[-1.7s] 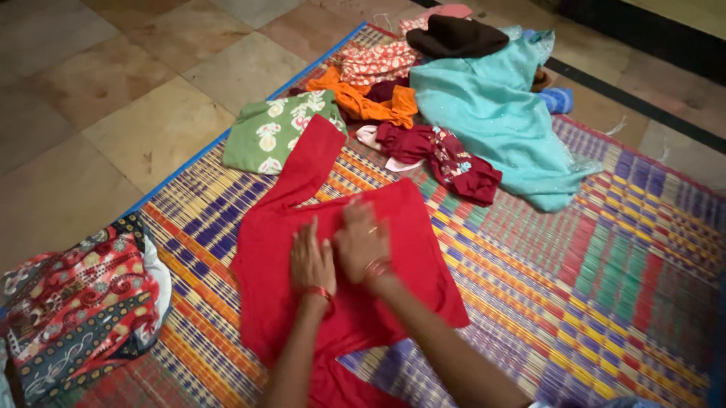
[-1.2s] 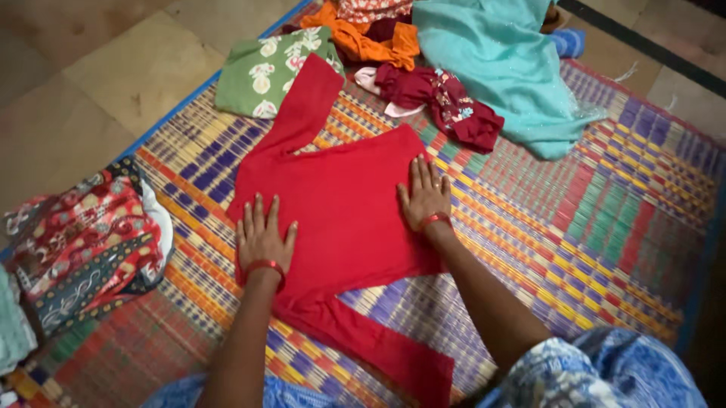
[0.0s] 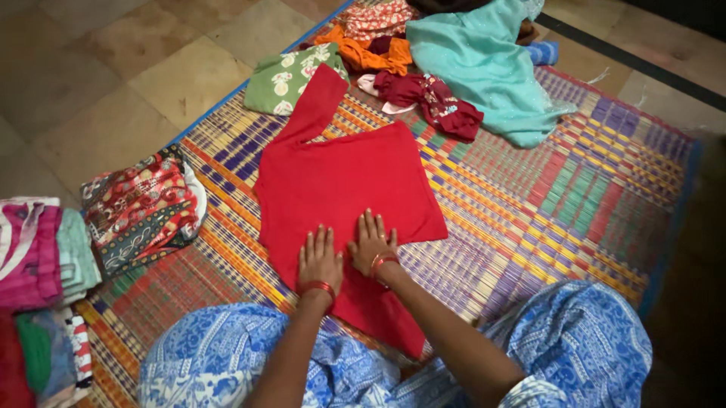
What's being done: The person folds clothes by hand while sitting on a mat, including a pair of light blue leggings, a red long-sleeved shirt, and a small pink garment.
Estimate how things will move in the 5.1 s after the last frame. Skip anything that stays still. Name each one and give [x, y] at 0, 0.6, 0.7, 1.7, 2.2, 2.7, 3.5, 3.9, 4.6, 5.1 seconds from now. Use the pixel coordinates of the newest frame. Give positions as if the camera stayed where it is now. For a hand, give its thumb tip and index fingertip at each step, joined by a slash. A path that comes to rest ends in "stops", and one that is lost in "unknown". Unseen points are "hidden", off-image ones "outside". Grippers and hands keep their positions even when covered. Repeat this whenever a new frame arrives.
red long-sleeved shirt: [344, 204] [344, 206] [344, 205] [337, 203] [340, 197] [337, 181] [328, 177] [332, 177] [328, 181] [320, 177]
left hand: [340, 251]/[326, 225] [271, 267]/[294, 239] [267, 266]/[293, 239] [280, 271]/[290, 253] [273, 242]/[281, 234] [261, 197]/[262, 193] [294, 199]/[296, 194] [307, 214]/[311, 201] [268, 196]/[265, 204] [272, 185]/[255, 187]
right hand: [354, 238]/[368, 208] [378, 278]/[390, 254] [368, 305]/[377, 277] [419, 244]/[420, 223] [433, 237]/[430, 227] [415, 168]/[416, 163] [307, 226]/[315, 199] [376, 208]/[383, 182] [305, 247]/[311, 241] [293, 223]/[304, 182]

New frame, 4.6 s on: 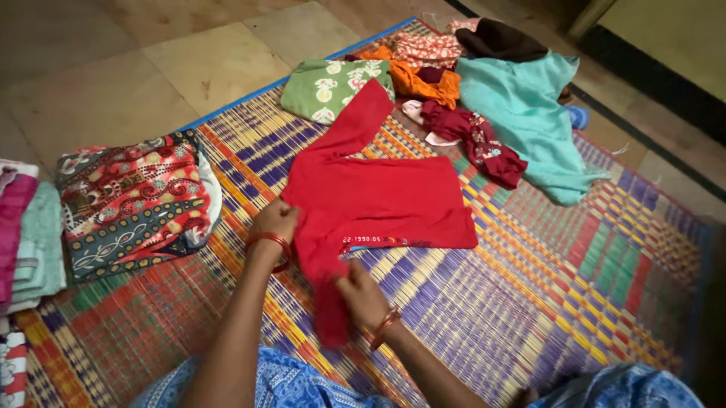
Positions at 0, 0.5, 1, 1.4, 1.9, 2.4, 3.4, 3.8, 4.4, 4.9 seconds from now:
left hand: [299, 209]/[290, 218] [307, 198]/[281, 196] [304, 220]/[308, 198] [303, 217]/[292, 202] [348, 225]/[352, 227] [337, 200]/[340, 200] [340, 204]/[332, 200] [342, 193]/[333, 186] [334, 199]/[321, 196] [357, 215]/[354, 208]
right hand: [337, 277]/[341, 270] [347, 250]/[360, 202] [405, 277]/[409, 258] [407, 255]/[397, 246] [395, 287]/[390, 268] [429, 258]/[427, 234] [431, 223]/[434, 209] [443, 213]/[444, 213] [433, 203]/[443, 199] [365, 214]/[376, 209]

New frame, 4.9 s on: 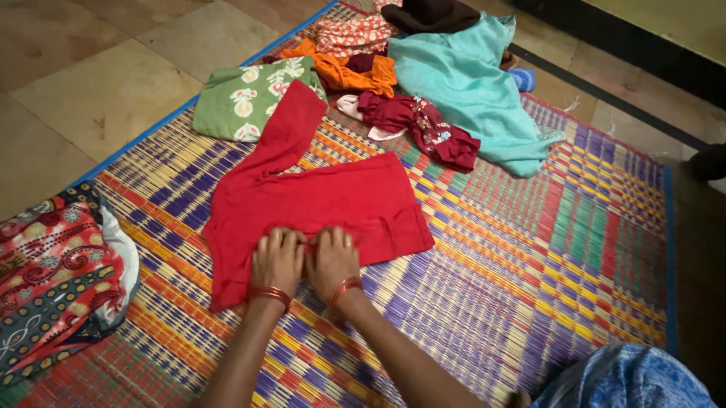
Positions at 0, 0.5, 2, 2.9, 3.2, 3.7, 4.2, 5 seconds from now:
red long-sleeved shirt: [312, 215] [310, 220] [312, 221] [335, 281] [334, 284] [331, 282] [335, 281] [341, 297]
left hand: [304, 240]/[300, 233] [270, 241]/[260, 206] [280, 263]/[264, 225] [291, 349]/[322, 316] [315, 272]/[318, 252] [264, 259]/[245, 231] [256, 211]/[234, 201] [247, 281]/[239, 268]
right hand: [311, 238]/[322, 230] [391, 221]/[412, 195] [390, 239]/[394, 203] [406, 321]/[395, 301] [337, 290]/[340, 275] [391, 233]/[402, 203] [407, 222]/[411, 197] [435, 257]/[435, 253]

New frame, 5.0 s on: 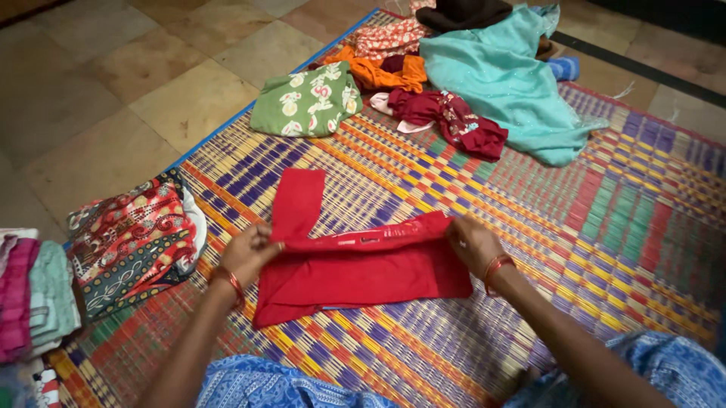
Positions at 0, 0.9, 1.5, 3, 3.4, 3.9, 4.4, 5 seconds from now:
red long-sleeved shirt: [361, 266] [354, 272] [357, 269] [360, 267] [360, 268] [361, 269] [360, 269] [347, 213]
left hand: [283, 245]/[278, 235] [303, 269]/[288, 251] [291, 279]/[283, 263] [302, 245]/[294, 243] [365, 246]/[359, 223] [318, 256]/[303, 228] [335, 262]/[323, 233] [337, 221]/[333, 195]
right hand: [451, 238]/[451, 234] [302, 189]/[298, 163] [340, 227]/[343, 199] [419, 252]/[432, 241] [358, 272]/[363, 233] [413, 237]/[424, 211] [386, 249]/[400, 221] [359, 209]/[364, 183]

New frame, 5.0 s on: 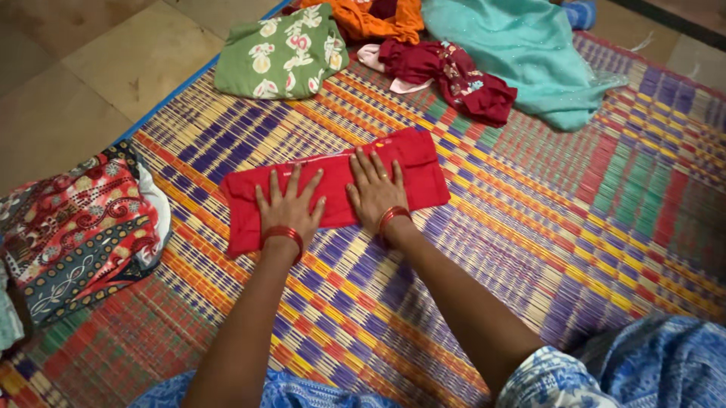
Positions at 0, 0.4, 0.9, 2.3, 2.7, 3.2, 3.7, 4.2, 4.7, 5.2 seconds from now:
red long-sleeved shirt: [335, 190] [329, 188] [334, 187] [333, 188] [329, 188] [334, 187] [336, 185] [335, 189] [318, 189] [299, 189]
left hand: [324, 199]/[318, 169] [270, 197]/[252, 169] [306, 172]/[296, 153] [289, 182]/[267, 162] [269, 181]/[232, 163] [290, 161]/[264, 143] [277, 183]/[256, 159] [370, 177]/[367, 148] [308, 159]/[330, 147] [286, 175]/[271, 157]
right hand: [349, 186]/[354, 155] [392, 168]/[402, 140] [303, 183]/[308, 149] [315, 174]/[321, 146] [365, 157]/[375, 131] [364, 157]/[369, 139] [404, 149]/[411, 123] [410, 146]/[426, 132] [381, 160]/[362, 138] [319, 160]/[312, 154]

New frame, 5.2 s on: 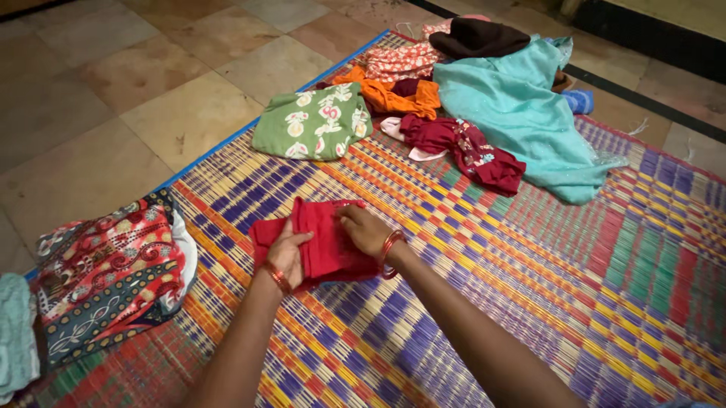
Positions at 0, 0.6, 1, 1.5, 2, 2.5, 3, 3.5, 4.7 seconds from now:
red long-sleeved shirt: [320, 244] [293, 254] [293, 251] [297, 252] [303, 250] [298, 252] [293, 251] [282, 225] [314, 249]
left hand: [310, 230]/[296, 212] [260, 251]/[241, 221] [258, 246]/[238, 206] [298, 235]/[290, 213] [295, 235]/[262, 210] [295, 259]/[271, 228] [314, 265]/[312, 235] [250, 239]/[266, 237] [322, 256]/[287, 238]
right hand: [341, 217]/[335, 212] [307, 251]/[313, 219] [311, 246]/[323, 216] [303, 249]/[309, 216] [327, 233]/[344, 209] [323, 260]/[338, 228] [328, 248]/[348, 230] [309, 227]/[302, 194] [318, 247]/[329, 217]

